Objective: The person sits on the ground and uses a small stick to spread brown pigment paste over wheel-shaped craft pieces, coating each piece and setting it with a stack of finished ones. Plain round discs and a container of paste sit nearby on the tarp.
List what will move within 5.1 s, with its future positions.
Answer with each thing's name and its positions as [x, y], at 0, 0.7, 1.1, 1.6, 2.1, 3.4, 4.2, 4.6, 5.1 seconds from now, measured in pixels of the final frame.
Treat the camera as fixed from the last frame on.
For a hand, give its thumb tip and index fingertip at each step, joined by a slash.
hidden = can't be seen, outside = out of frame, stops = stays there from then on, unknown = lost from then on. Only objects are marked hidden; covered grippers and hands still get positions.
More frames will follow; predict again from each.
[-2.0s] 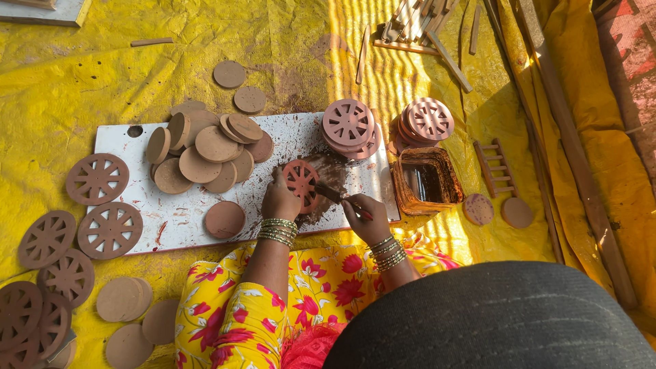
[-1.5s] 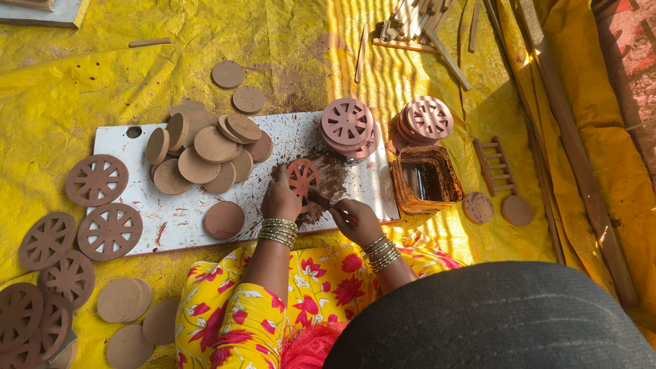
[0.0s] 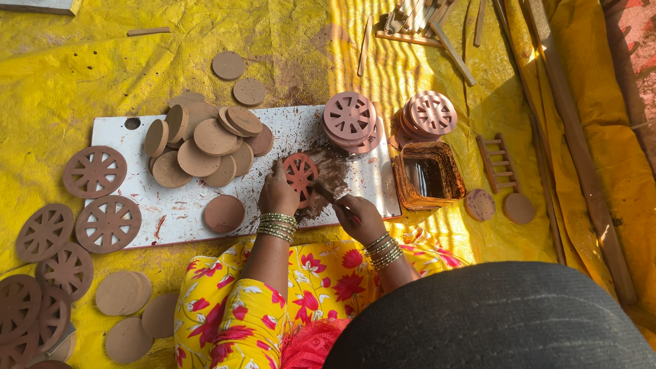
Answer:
small red-handled brush: [334, 202] [328, 202] [333, 201] [328, 203] [330, 203] [322, 209] [339, 199] [327, 198] [329, 200]
left hand: [291, 190]/[278, 159] [293, 189]/[281, 157] [291, 189]/[277, 173] [292, 189]/[282, 175] [292, 187]/[289, 167] [287, 183]/[285, 167] [291, 174]/[284, 152] [286, 176]/[280, 154] [290, 185]/[285, 163]

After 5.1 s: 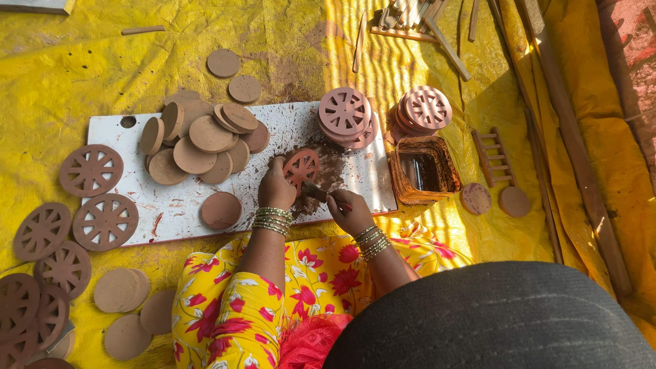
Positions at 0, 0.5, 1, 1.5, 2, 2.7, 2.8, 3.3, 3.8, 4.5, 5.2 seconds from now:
right hand: [328, 198]/[330, 198] [326, 201]/[329, 199] [320, 209]/[320, 203] [325, 207]/[325, 202] [332, 198]/[334, 196] [325, 201]/[329, 201] [325, 199]/[329, 200] [325, 198]/[330, 200] [326, 199]/[330, 200] [322, 209]/[324, 203] [321, 204]/[325, 201]

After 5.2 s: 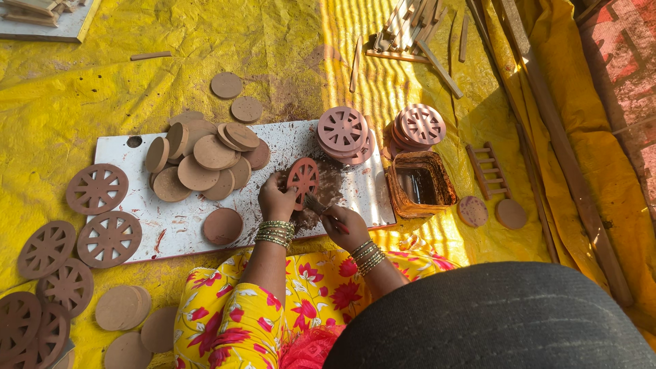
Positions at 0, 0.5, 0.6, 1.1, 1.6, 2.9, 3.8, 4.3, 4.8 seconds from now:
right hand: [321, 219]/[325, 216] [328, 213]/[333, 214] [331, 212]/[334, 212] [330, 212]/[331, 206] [332, 212]/[334, 206] [330, 211]/[335, 209] [329, 218]/[333, 215] [325, 214]/[328, 209] [322, 216]/[327, 213]

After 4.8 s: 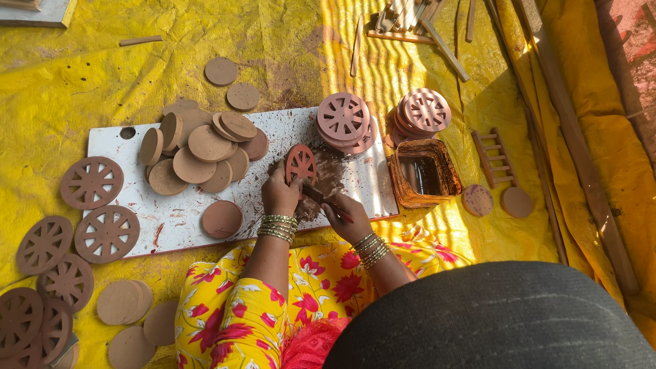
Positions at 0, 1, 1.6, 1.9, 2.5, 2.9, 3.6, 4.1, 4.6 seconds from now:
left hand: [299, 181]/[282, 159] [292, 188]/[284, 158] [291, 187]/[279, 159] [292, 190]/[278, 159] [291, 189]/[278, 170] [291, 190]/[278, 172] [294, 193]/[285, 170] [295, 191]/[289, 170] [297, 187]/[292, 172]

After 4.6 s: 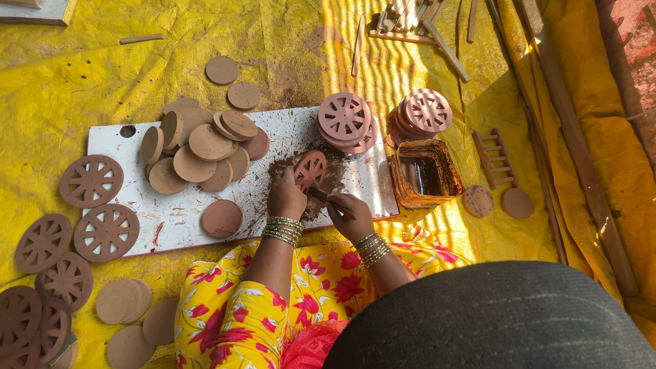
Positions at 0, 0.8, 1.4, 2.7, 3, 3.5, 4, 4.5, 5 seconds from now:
reddish-brown spoked wheel: [309, 172] [306, 184] [310, 180] [301, 181] [305, 179] [313, 181] [315, 180] [312, 180] [313, 185]
small red-handled brush: [330, 202] [324, 205] [327, 204] [346, 193] [337, 196] [336, 196] [342, 195] [341, 200] [344, 194]
left hand: [297, 187]/[292, 172] [298, 173]/[294, 167] [303, 173]/[303, 171] [294, 175]/[297, 166] [297, 179]/[301, 169] [302, 178]/[308, 169] [308, 177]/[313, 169] [304, 176]/[305, 170] [309, 174]/[311, 170]
right hand: [328, 205]/[329, 199] [326, 214]/[324, 206] [325, 211]/[325, 202] [340, 196]/[343, 190] [331, 199]/[334, 192] [331, 198]/[334, 191] [337, 198]/[340, 192] [338, 201]/[340, 195] [341, 193]/[342, 189]

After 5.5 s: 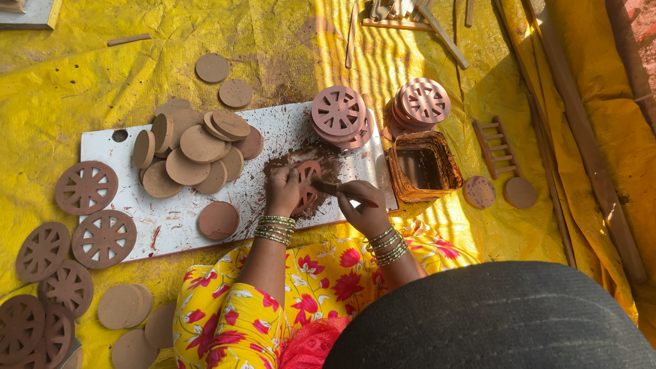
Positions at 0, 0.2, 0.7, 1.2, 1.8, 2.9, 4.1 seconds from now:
reddish-brown spoked wheel: [306, 186] [281, 164] [297, 176] [308, 173] [315, 175] [314, 177] [310, 183]
small red-handled brush: [343, 193] [347, 182] [332, 197] [329, 193] [334, 197] [349, 182] [330, 197]
left hand: [294, 169]/[295, 169] [275, 162]/[274, 156] [285, 163]/[288, 157] [302, 166]/[311, 164] [314, 176]/[317, 171] [311, 175]/[314, 167] [305, 179]/[304, 172]
right hand: [342, 195]/[343, 190] [344, 189]/[343, 181] [332, 205]/[330, 197] [330, 206]/[332, 196] [331, 202]/[333, 193] [349, 179]/[349, 178] [326, 196]/[328, 191]

